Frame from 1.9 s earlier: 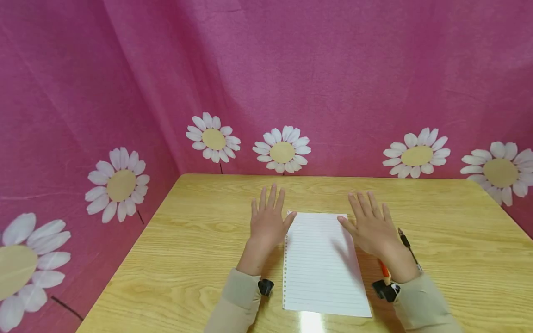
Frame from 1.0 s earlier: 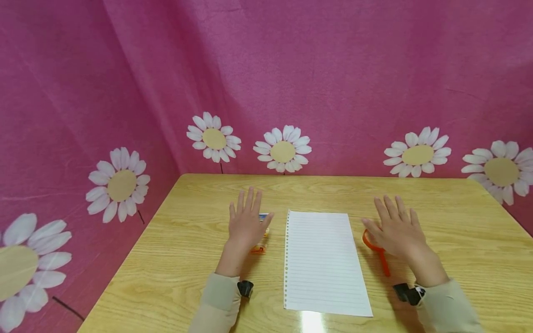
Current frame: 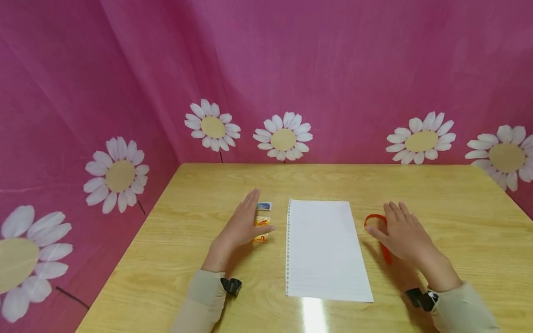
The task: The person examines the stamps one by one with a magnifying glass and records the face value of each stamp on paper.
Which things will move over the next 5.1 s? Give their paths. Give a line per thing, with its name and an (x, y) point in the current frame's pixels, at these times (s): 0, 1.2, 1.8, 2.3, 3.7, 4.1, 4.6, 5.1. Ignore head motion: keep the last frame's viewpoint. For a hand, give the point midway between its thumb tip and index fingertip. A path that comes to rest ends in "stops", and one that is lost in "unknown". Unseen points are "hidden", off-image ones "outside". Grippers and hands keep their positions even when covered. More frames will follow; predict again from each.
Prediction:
orange magnifying glass: (378, 231) (378, 231) (378, 231) (378, 231) (365, 224) (363, 221) (361, 216) (359, 215)
left hand: (270, 206) (262, 222) (260, 232) stops
right hand: (373, 215) (381, 236) (383, 245) (386, 247) (388, 246) (389, 242) (388, 238) (387, 237)

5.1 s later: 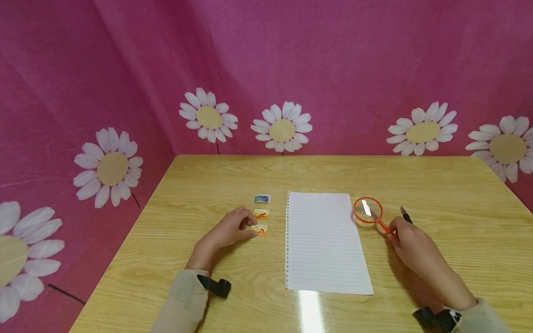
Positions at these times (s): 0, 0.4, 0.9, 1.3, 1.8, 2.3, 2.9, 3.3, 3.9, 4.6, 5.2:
orange magnifying glass: (372, 216) (369, 215) (365, 216) (355, 218) (347, 219) (339, 220) (328, 223) (321, 224) (311, 225) (297, 228) (284, 230)
right hand: (387, 231) (385, 231) (380, 231) (371, 231) (365, 232) (357, 233) (348, 233) (342, 234) (333, 234) (320, 237) (308, 238)

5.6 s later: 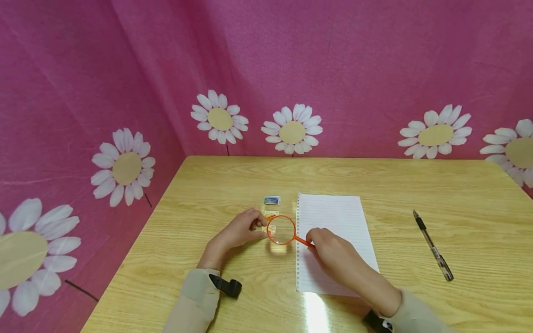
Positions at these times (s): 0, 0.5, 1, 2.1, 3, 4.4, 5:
orange magnifying glass: (288, 233) (284, 233) (281, 235) (280, 235) (287, 234) (319, 230) (338, 229)
right hand: (313, 241) (307, 241) (304, 242) (303, 243) (309, 243) (340, 240) (357, 242)

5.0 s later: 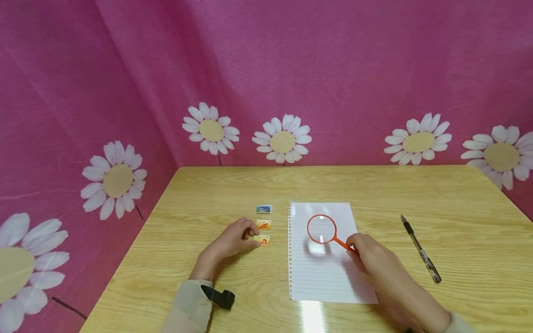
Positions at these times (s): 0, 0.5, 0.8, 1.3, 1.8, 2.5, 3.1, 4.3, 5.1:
orange magnifying glass: (328, 234) (342, 233) (348, 233) (363, 232) (371, 228) (381, 227) (382, 232) stops
right hand: (347, 246) (362, 247) (367, 246) (380, 248) (386, 244) (392, 243) (392, 246) (392, 253) (394, 245)

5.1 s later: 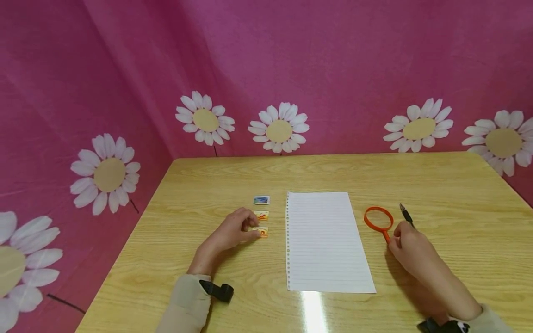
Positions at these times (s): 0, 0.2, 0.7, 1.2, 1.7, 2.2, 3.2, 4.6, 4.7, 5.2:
black ballpoint pen: (407, 216) (407, 216) (407, 216) (407, 216) (407, 216) (423, 235) (424, 237) (446, 207) (451, 199) (449, 200)
left hand: (263, 227) (268, 230) (278, 241) (285, 257) (291, 266) stops
right hand: (392, 235) (395, 230) (403, 223) (405, 216) (405, 214) (404, 214) (402, 215) (418, 199) (421, 196) (420, 203)

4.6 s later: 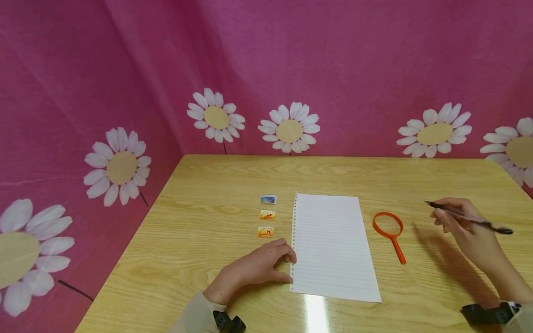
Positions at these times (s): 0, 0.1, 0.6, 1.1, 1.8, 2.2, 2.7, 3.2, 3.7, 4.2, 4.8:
black ballpoint pen: (469, 218) (475, 209) (472, 210) (462, 209) (422, 201) (394, 198) (363, 198) (345, 202) (328, 206) (317, 200) (315, 201)
right hand: (432, 206) (435, 204) (433, 211) (424, 214) (398, 213) (378, 210) (353, 209) (338, 209) (328, 211) (316, 211) (314, 212)

